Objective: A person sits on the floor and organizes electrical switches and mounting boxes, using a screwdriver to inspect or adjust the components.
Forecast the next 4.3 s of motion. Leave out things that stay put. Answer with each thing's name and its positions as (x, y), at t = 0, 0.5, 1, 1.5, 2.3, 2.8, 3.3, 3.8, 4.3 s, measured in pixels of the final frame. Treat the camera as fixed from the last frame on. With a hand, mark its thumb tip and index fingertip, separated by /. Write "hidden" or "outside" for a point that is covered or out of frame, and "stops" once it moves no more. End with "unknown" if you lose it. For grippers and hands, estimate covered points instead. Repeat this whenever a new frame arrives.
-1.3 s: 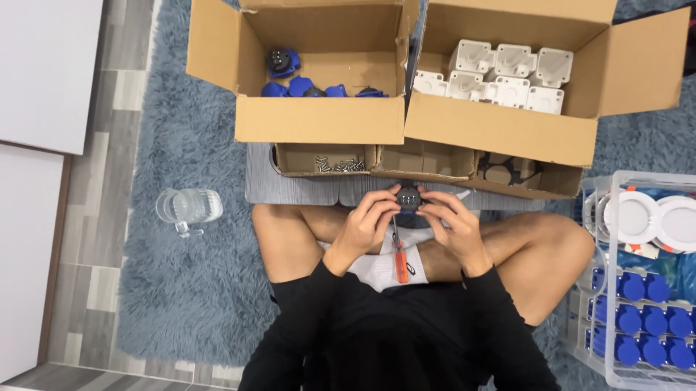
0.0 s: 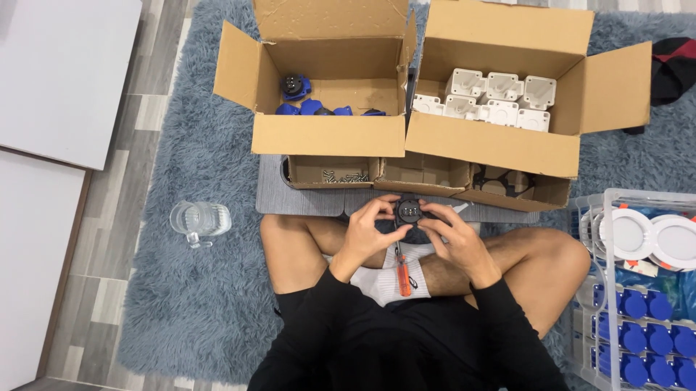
blue and black socket: (408, 211) (414, 223) (415, 230) (407, 240) (361, 244) (361, 242) (357, 241) (380, 261) (410, 270)
white mounting box: (427, 105) (427, 105) (427, 105) (427, 105) hidden hidden (505, 105) (448, 270) (434, 265)
left hand: (409, 225)/(390, 215) (412, 238)/(390, 227) (415, 244)/(398, 226) (395, 241)/(395, 231) (348, 243)/(351, 248) (348, 242)/(349, 245) (350, 245)/(354, 223) (387, 285)/(381, 240) (416, 294)/(414, 248)
right hand: (424, 223)/(419, 223) (442, 212)/(432, 209) (428, 224)/(428, 219) (416, 234)/(420, 221) (445, 83)/(443, 80) (457, 81)/(462, 74) (523, 139)/(538, 77) (471, 297)/(450, 247) (419, 295)/(426, 245)

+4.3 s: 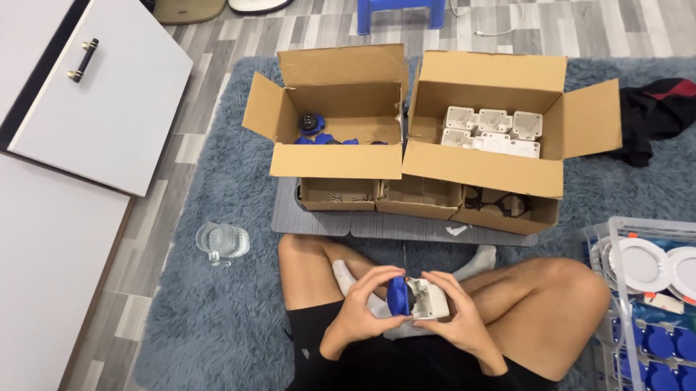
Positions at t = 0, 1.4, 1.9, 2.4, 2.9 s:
blue and black socket: (399, 296) (399, 309) (381, 313) (370, 304) (364, 293)
white mounting box: (428, 299) (415, 302) (398, 308) (385, 299) (381, 291)
left hand: (405, 321)/(403, 274) (414, 314)/(411, 269) (394, 318)/(397, 281) (384, 308)/(379, 278) (377, 305)/(373, 268)
right hand: (414, 328)/(420, 277) (396, 321)/(402, 286) (419, 242)/(422, 202) (400, 200)/(414, 215) (407, 206)/(418, 216)

